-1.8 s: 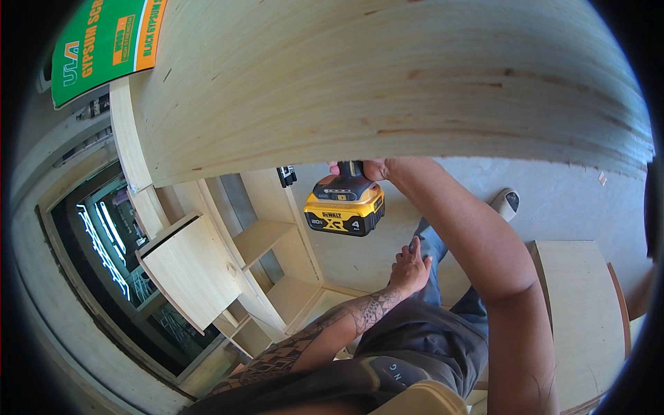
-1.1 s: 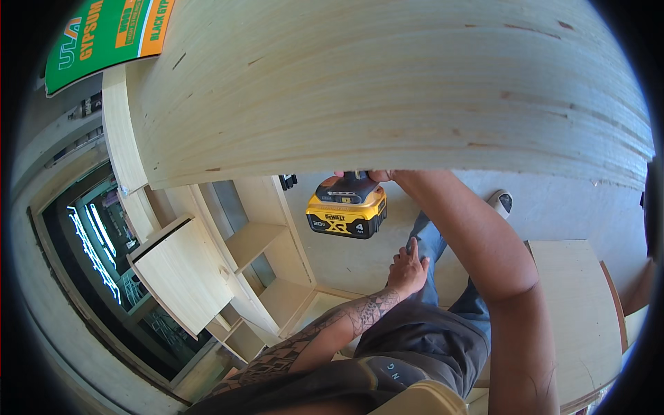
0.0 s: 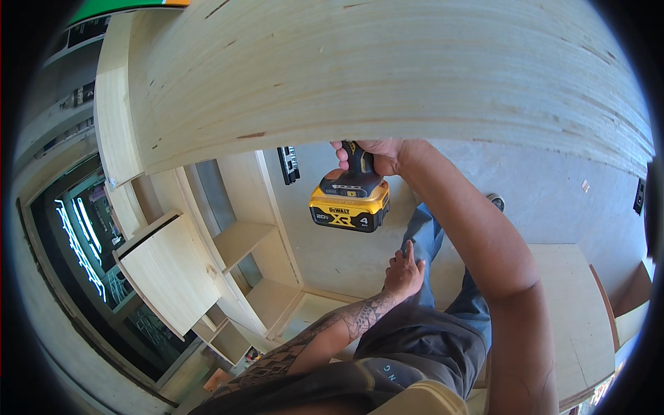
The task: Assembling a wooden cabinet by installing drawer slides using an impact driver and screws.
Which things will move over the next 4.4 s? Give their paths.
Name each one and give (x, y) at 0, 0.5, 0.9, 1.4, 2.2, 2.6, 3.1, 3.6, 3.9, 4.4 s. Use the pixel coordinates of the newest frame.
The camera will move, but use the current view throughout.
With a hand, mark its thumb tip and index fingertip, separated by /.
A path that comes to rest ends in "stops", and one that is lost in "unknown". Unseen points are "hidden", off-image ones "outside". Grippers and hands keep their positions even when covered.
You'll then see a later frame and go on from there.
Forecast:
yellow and black DeWalt impact driver: (356, 174) (363, 164) (477, 222) (484, 283) (480, 287) (488, 281) (480, 239) (469, 222) (465, 225) (458, 193)
small black screw: hidden hidden hidden hidden hidden (522, 97) (439, 160) (421, 161) (416, 167) (386, 113)
left hand: (422, 263)/(408, 242) (421, 263)/(404, 244) (403, 254)/(390, 236) (407, 228)/(406, 201) unknown
right hand: (318, 126)/(335, 140) (333, 134)/(331, 133) (471, 223)/(469, 206) (484, 281)/(482, 267) (484, 280)/(481, 269) (487, 281)/(483, 265) (481, 232)/(465, 213) (465, 222)/(450, 206) (463, 222)/(448, 208) (446, 167)/(429, 167)

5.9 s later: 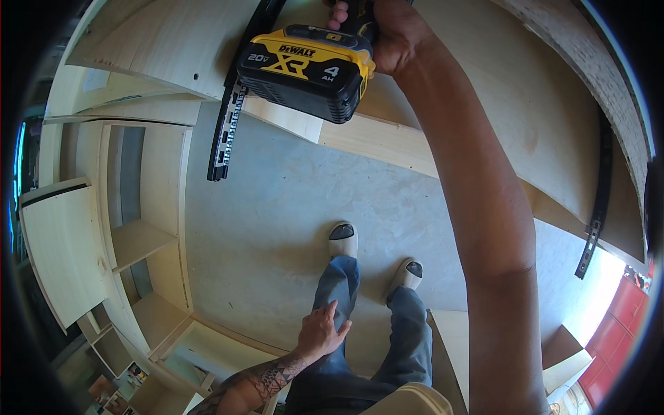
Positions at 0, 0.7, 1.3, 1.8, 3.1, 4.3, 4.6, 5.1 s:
yellow and black DeWalt impact driver: (322, 52) (312, 50) (308, 51) (310, 45) (326, 48) (469, 327) (442, 350) (380, 391)
left hand: (348, 323)/(335, 302) (348, 322)/(335, 300) (349, 322)/(335, 300) (352, 322)/(337, 299) (365, 321)/(349, 297) (130, 236)/(125, 231) (48, 119)/(45, 119) (61, 107)/(63, 104)
right hand: outside outside outside outside outside/(379, 9) (461, 277)/(458, 241) (417, 241)/(407, 195) (359, 389)/(379, 359)

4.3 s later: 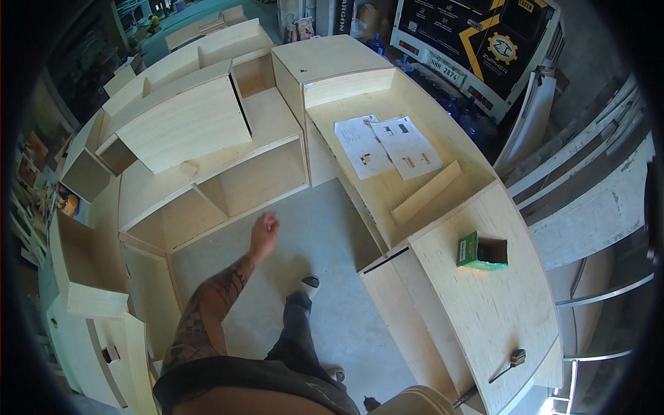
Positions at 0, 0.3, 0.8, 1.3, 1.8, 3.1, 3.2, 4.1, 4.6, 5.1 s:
yellow and black DeWalt impact driver: (371, 405) (358, 401) (329, 391) (327, 376) (332, 381) (368, 380) (361, 378) (396, 349) (405, 336) (410, 332)
small black screw: (304, 71) (304, 71) hidden hidden hidden hidden (371, 338) (404, 311) (419, 298) (426, 297)
left hand: (284, 223)/(280, 215) (311, 90)/(308, 82) (301, 72)/(302, 71) (351, 63)/(353, 63) (341, 62)/(343, 62) (367, 328)/(367, 324) (361, 331)/(362, 327) (396, 307)/(398, 301) (386, 301)/(386, 290) (369, 273)/(367, 268)
right hand: (387, 377)/(396, 363) (389, 346)/(397, 330) (320, 385)/(339, 378) (309, 374)/(322, 375) (315, 383)/(322, 386) (358, 385)/(361, 375) (352, 383)/(353, 374) (397, 346)/(391, 337) (413, 330)/(407, 318) (418, 325)/(413, 315)

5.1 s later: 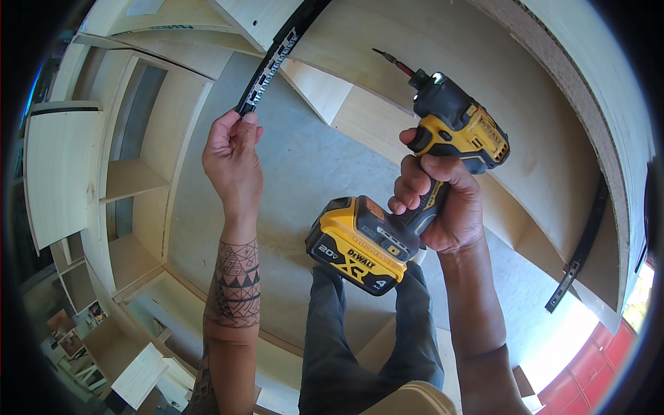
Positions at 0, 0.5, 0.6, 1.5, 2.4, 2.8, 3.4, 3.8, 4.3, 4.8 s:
yellow and black DeWalt impact driver: (423, 185) (422, 142) (420, 121) (365, 60) (426, 219) (420, 239) (404, 118) (377, 68) (365, 60) (361, 61)
black metal drawer slide: (275, 57) (273, 60) (267, 68) (259, 80) stops
small black screw: (378, 51) (376, 18) (376, 5) hidden (350, 111) (362, 131) outside hidden hidden hidden
left hand: (252, 114)/(248, 110) (246, 122)/(243, 120) (239, 134)/(235, 132) (344, 310)/(340, 300) (331, 128)/(346, 126) (358, 124)/(364, 130) (310, 242)/(313, 238) (337, 315)/(336, 308) stops
right hand: (431, 159)/(405, 136) (428, 103)/(402, 90) (428, 74)/(405, 68) (398, 9)/(377, 17) (432, 193)/(399, 186) (422, 214)/(394, 204) (421, 68)/(394, 67) outside/(407, 17) outside/(379, 13) (389, 7)/(380, 20)

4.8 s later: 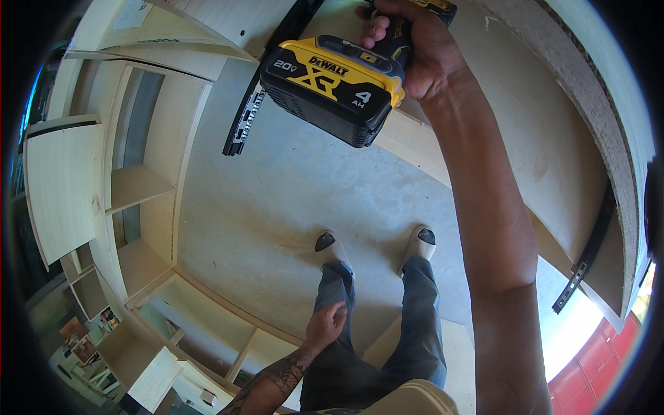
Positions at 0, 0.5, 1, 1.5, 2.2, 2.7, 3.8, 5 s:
yellow and black DeWalt impact driver: (361, 64) (357, 64) (363, 57) (367, 61) (365, 59) (368, 61) (341, 310) (388, 339)
left hand: (346, 311)/(344, 304) (346, 311)/(343, 303) (349, 310)/(347, 303) (351, 308)/(349, 300) (348, 305)/(347, 298) (343, 304)/(342, 296) (356, 333)/(359, 322) (397, 352)/(395, 346)
right hand: (388, 3)/(379, 19) outside/(389, 3) outside/(392, 9) (378, 4)/(364, 14) (372, 2)/(366, 13) (370, 6)/(361, 16) (362, 323)/(359, 306) (480, 309)/(480, 297)

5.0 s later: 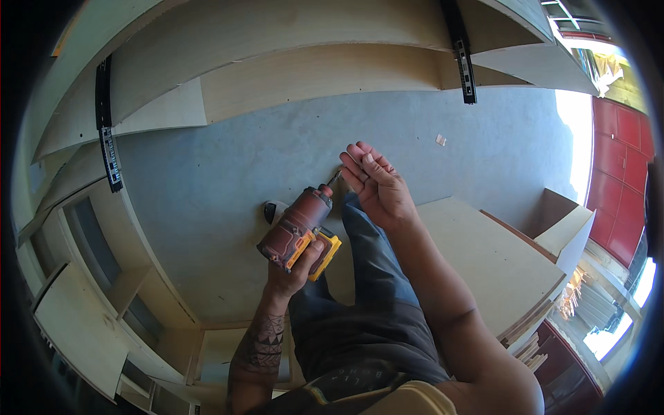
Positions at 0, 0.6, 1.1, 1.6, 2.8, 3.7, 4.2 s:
yellow and black DeWalt impact driver: (301, 237) (349, 207) (366, 171) (352, 98) (438, 41) stops
black metal drawer slide: (462, 54) (462, 54) (467, 56) (468, 56) (467, 87) stops
small black screw: (359, 164) (399, 146) (409, 108) (393, 20) hidden hidden hidden
left hand: (319, 244)/(315, 240) (369, 202)/(366, 193) (369, 161)/(378, 159) (345, 62)/(370, 75) outside outside outside
right hand: (370, 155)/(361, 146) (409, 138)/(397, 127) (472, 93)/(478, 96) (481, 100)/(483, 96) outside (551, 0)/outside outside

